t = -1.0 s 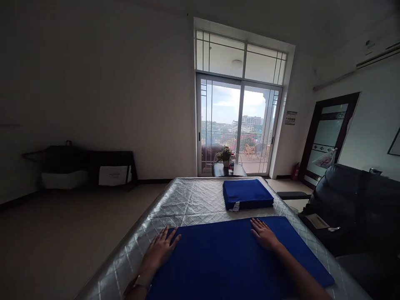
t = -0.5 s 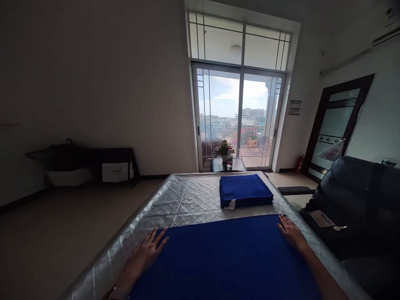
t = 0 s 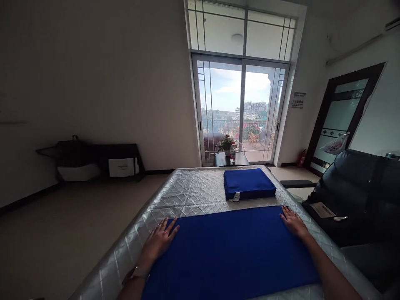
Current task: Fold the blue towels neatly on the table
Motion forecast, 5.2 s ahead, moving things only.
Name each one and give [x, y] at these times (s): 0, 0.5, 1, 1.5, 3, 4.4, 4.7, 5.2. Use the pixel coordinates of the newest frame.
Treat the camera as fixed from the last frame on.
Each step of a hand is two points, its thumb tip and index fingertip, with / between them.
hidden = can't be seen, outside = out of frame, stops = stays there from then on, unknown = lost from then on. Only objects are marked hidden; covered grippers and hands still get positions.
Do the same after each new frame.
right hand: [282, 216]/[283, 208] [238, 221]/[240, 211] [232, 225]/[234, 213] [281, 215]/[282, 208] [297, 237]/[299, 224] [304, 252]/[307, 237] [241, 235]/[242, 222] [231, 226]/[233, 214]

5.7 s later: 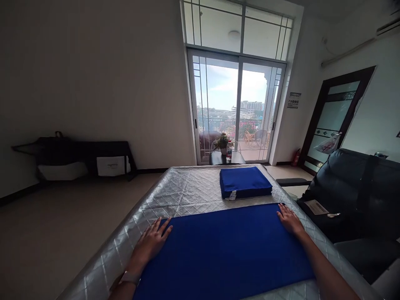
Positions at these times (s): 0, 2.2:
right hand: [278, 214]/[279, 206] [209, 240]/[211, 224]

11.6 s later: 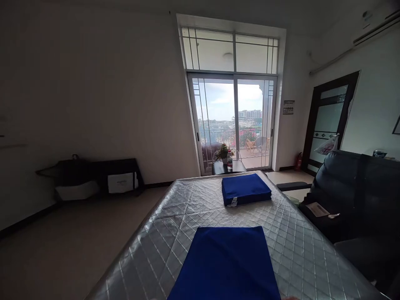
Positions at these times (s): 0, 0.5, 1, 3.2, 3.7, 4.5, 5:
blue towel: hidden hidden [231, 265] [224, 248] stops

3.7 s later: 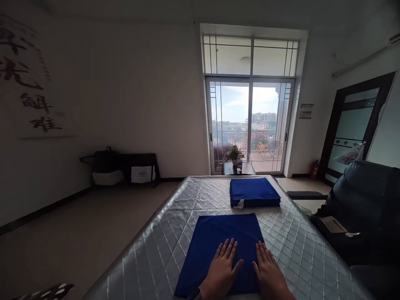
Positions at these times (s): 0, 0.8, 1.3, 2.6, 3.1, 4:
left hand: [240, 262]/[237, 243] [201, 278]/[194, 256] [252, 239]/[248, 227] [204, 236]/[198, 227] [204, 233]/[198, 228] [235, 225]/[232, 218]
right hand: [252, 262]/[256, 246] [247, 235]/[251, 225] [250, 239]/[251, 227] [245, 222]/[249, 214] [248, 223]/[250, 215] [248, 223]/[250, 215]

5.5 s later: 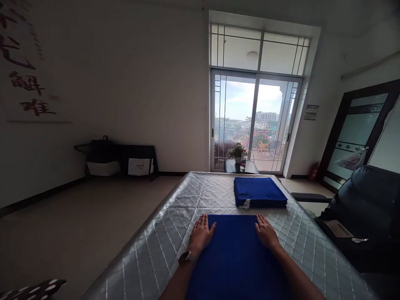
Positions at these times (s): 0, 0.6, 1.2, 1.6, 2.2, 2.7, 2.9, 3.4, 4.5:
left hand: [215, 222]/[206, 215] [216, 224]/[205, 215] [262, 227]/[255, 218] [243, 226]/[237, 217] [216, 222]/[206, 214] stops
right hand: [256, 224]/[257, 215] [255, 223]/[257, 214] [258, 226]/[258, 215] [256, 224]/[258, 215] [256, 224]/[257, 215] [256, 225]/[258, 216] [256, 225]/[258, 216] [262, 215]/[261, 215] [261, 218]/[259, 214]

